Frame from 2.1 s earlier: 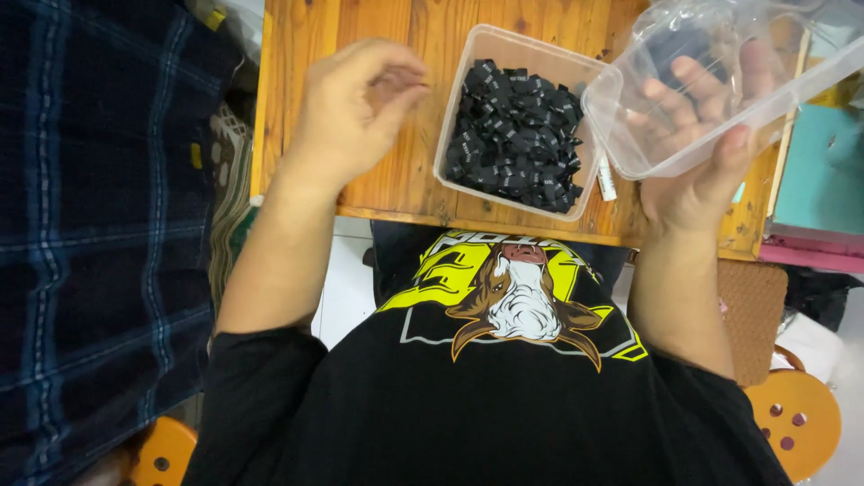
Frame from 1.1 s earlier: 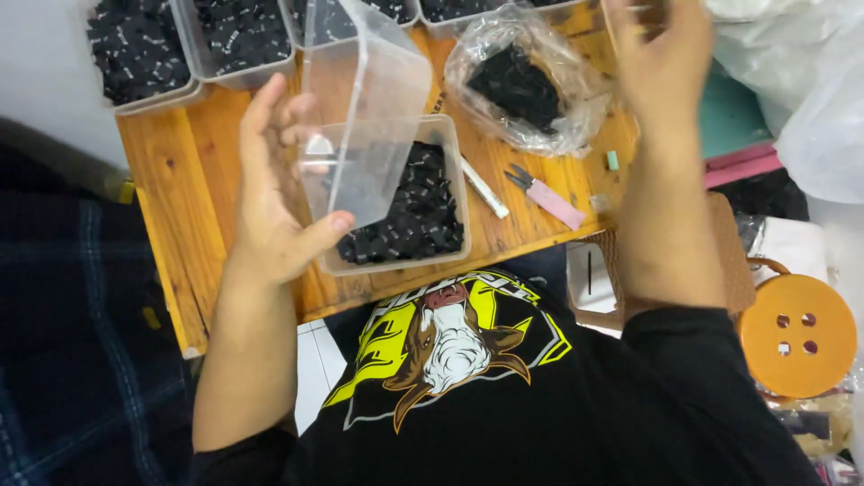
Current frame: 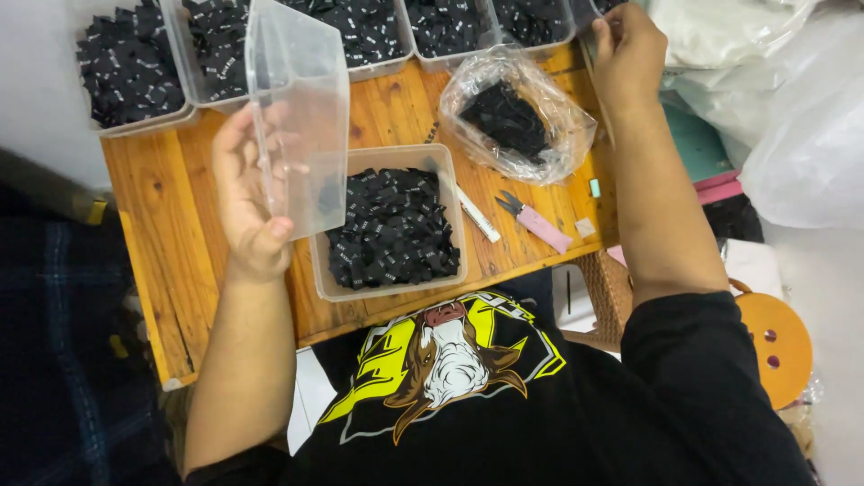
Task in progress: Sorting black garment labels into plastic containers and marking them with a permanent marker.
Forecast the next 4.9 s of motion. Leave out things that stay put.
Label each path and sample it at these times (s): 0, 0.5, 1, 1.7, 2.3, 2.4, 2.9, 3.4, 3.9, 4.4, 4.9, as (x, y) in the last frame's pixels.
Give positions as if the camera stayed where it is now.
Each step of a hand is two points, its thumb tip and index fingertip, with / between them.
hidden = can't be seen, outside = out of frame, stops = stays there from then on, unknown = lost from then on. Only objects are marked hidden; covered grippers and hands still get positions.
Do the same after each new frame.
empty clear plastic container: (300, 119) (306, 118) (270, 120) (284, 113) (367, 165) (378, 202) (391, 209) stops
stacked clear tub of black labels: (132, 68) (132, 68) (132, 68) (132, 68) (132, 68) (132, 68) (132, 68) (132, 68) (137, 57) (195, 45) (231, 41)
narrow clear tub of black labels: (220, 47) (220, 47) (220, 47) (220, 47) (220, 47) (220, 47) (220, 47) (220, 47) (240, 43) (297, 33) (331, 27)
wide clear tub of black labels: (348, 32) (348, 32) (348, 32) (348, 32) (348, 32) (348, 32) (348, 32) (348, 32) (347, 20) (399, 12) (429, 10)
narrow clear tub of black labels: (447, 27) (447, 27) (447, 27) (447, 27) (447, 27) (447, 27) (447, 27) (447, 27) (444, 1) outside outside
small clear tub of black labels: (532, 19) (532, 19) (532, 19) (532, 19) (532, 19) (532, 19) (521, 8) outside outside outside outside
small clear tub heaped with black labels: (594, 9) (606, 0) (629, 15) (593, 107) (582, 115) stops
left hand: (287, 221)/(250, 114) (285, 221)/(250, 112) (267, 218)/(227, 107) (279, 227)/(239, 96) (321, 270)/(313, 150) (354, 298)/(342, 176) (387, 262)/(315, 151) (89, 86)/(32, 81) (123, 108)/(61, 82) (180, 103)/(123, 61) (216, 104)/(164, 52)
right hand: (602, 19)/(605, 25) (619, 10)/(620, 14) (643, 57)/(645, 56) (590, 168)/(601, 163) (639, 72)/(644, 47) (619, 30)/(622, 10) (565, 4)/outside (636, 9)/outside (482, 20)/outside (524, 20)/outside outside

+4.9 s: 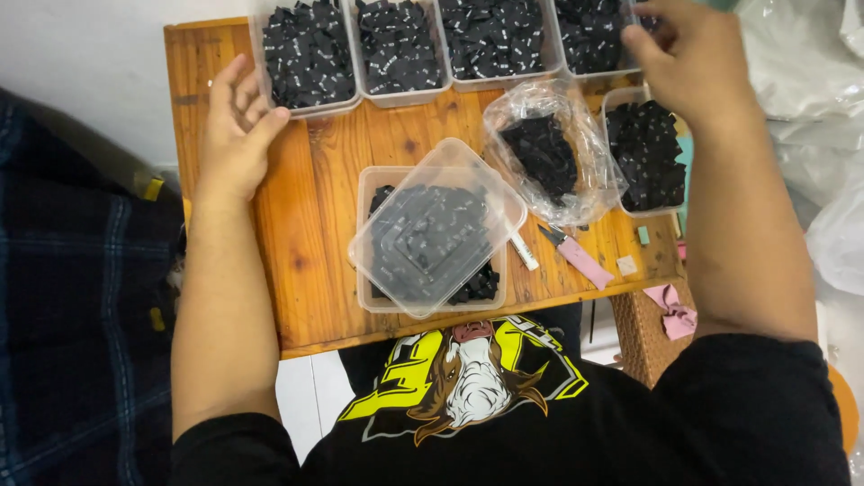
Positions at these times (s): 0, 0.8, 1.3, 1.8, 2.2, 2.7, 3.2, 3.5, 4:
empty clear plastic container: (437, 227) (437, 227) (437, 227) (437, 227) (437, 227) (439, 183) (394, 143) (387, 143) (395, 151)
square tub of black labels: (432, 240) (432, 240) (432, 240) (432, 240) (432, 240) (432, 240) (429, 251) (417, 256) (403, 259)
stacked clear tub of black labels: (306, 54) (307, 63) (312, 72) (316, 62) (320, 101) stops
narrow clear tub of black labels: (400, 46) (407, 72) stops
wide clear tub of black labels: (495, 36) (503, 57) stops
narrow clear tub of black labels: (594, 32) (595, 52) stops
small clear tub of black labels: (655, 20) (662, 45) stops
left hand: (283, 110)/(244, 58) (273, 111)/(228, 70) (306, 111)/(260, 71) (307, 117)/(261, 68) (257, 116)/(239, 100) (329, 189)/(360, 177) (364, 210)/(364, 210) (358, 204)/(361, 212) (349, 197)/(355, 201)
right hand: (632, 29)/(636, 12) (639, 208)/(647, 190) (541, 268)/(550, 246) (623, 204)/(635, 184) (560, 246)/(572, 228) (511, 223)/(512, 212) (458, 146)/(460, 143) (449, 147)/(443, 125) (492, 199)/(487, 185)

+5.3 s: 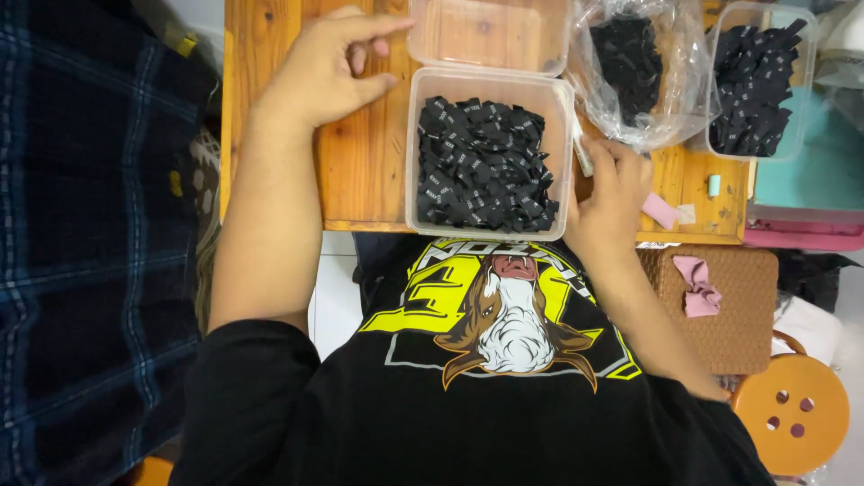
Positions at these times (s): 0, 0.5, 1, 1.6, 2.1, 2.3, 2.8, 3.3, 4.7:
empty clear plastic container: (489, 30) (484, 39) (500, 64) (532, 111) (489, 118) (473, 106) (450, 95) (488, 112) (497, 135)
square tub of black labels: (489, 154) (489, 154) (489, 154) (489, 154) (489, 154) (489, 154) (489, 154) (467, 160) (458, 138)
white permanent marker: (582, 146) (582, 146) (575, 147) (697, 127) (718, 45) (682, 76) (592, 107) (608, 98) (621, 75)
left hand: (391, 78)/(412, 25) (413, 63)/(415, 41) unknown
right hand: (561, 177)/(583, 138) (564, 174)/(587, 131) (571, 172)/(584, 138) (650, 171)/(724, 134) (639, 92)/(718, 22) (631, 109)/(673, 46) (525, 152)/(570, 145) (547, 144)/(579, 133) (533, 139)/(582, 90)

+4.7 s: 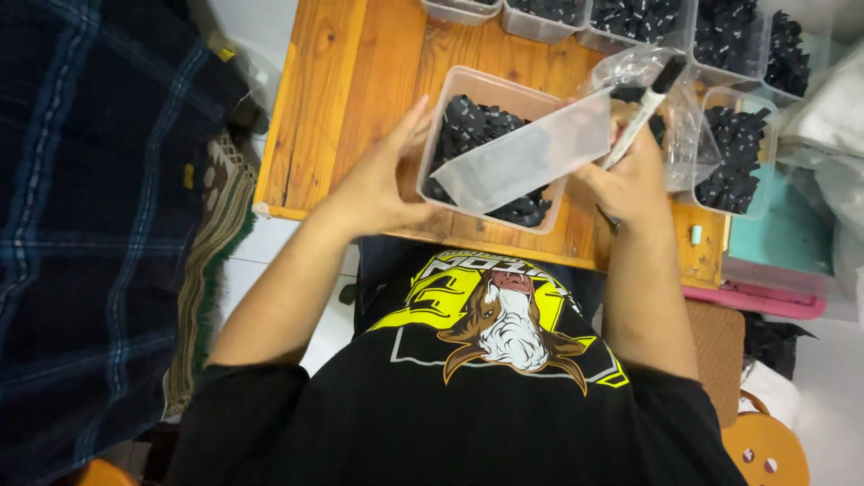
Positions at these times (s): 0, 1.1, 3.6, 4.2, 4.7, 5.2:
square tub of black labels: (495, 150) (519, 132) stops
white permanent marker: (643, 113) (575, 222) hidden hidden hidden (660, 325)
left hand: (446, 220)/(423, 94) (520, 221)/(547, 189) (111, 378)/(79, 346) (220, 279)/(192, 248) (549, 355)/(459, 285) (571, 266)/(617, 226)
right hand: (554, 164)/(599, 129) (567, 236)/(572, 225) unknown

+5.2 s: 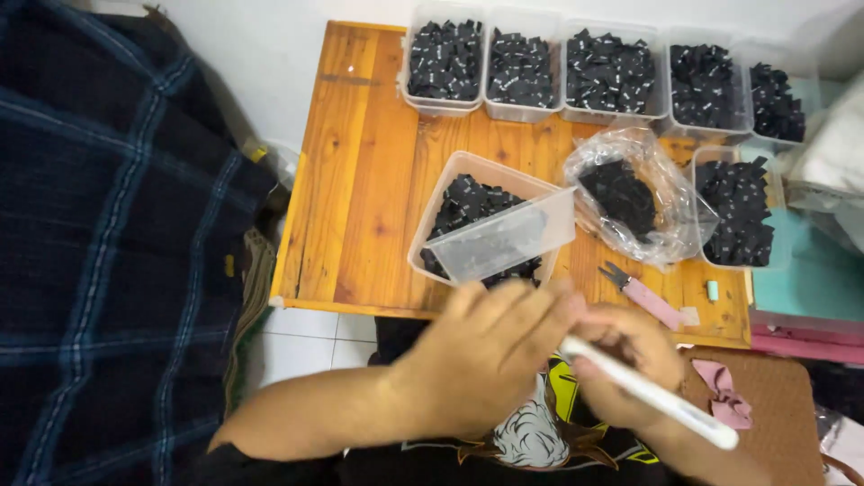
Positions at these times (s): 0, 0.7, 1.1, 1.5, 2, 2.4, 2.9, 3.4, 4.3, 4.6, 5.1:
empty clear plastic container: (504, 236) (504, 236) (504, 236) (504, 236) (498, 221) (503, 215) (522, 206) (532, 196) stops
white permanent marker: (648, 392) (579, 408) (688, 402) (643, 308) (559, 233) (561, 225) (634, 220) (595, 220) (595, 240) (595, 242) (588, 246)
left hand: (542, 339)/(575, 301) (518, 381)/(533, 329) (473, 387)/(495, 319) (446, 274)/(420, 205) (447, 236)/(455, 251) (478, 250)/(461, 258) (495, 249)/(478, 257) (506, 253)/(497, 251) (495, 247)/(495, 252) stops
right hand: (582, 349)/(588, 318) (523, 382)/(531, 384) (657, 397)/(600, 358) (616, 280)/(614, 269) (513, 224)/(536, 190) (515, 222)/(536, 185) (584, 220)/(562, 208) (526, 230)/(521, 221) (523, 236)/(525, 227) stops

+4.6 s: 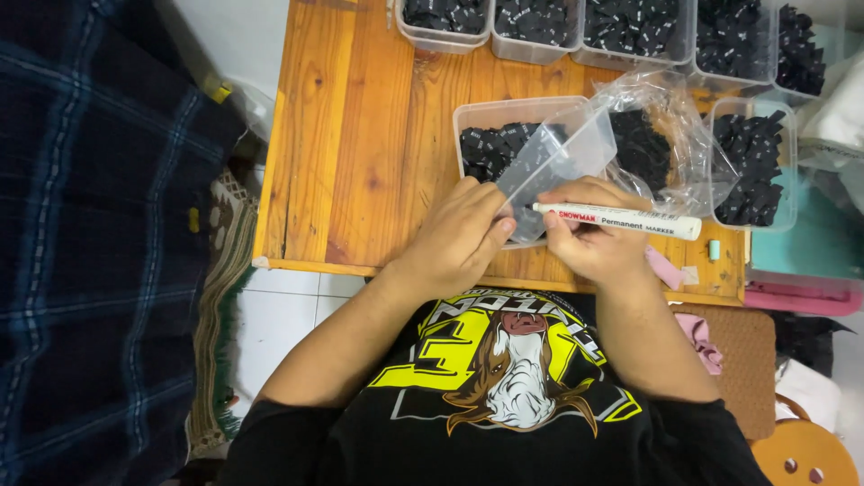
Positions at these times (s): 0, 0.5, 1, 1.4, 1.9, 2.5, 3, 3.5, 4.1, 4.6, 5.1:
white permanent marker: (616, 217) (607, 222) (603, 223) (621, 222) (618, 207) (603, 210) (631, 197) (611, 206) (621, 208) (615, 211) (675, 167)
right hand: (537, 209)/(540, 198) (532, 209)/(535, 196) (530, 215)/(529, 212) (540, 217)/(538, 218) (538, 203)/(537, 198) (532, 204)/(530, 201) (551, 201)/(549, 199) (540, 199)/(538, 194) (549, 196)/(550, 198) (543, 198)/(544, 198) (593, 176)/(589, 172)

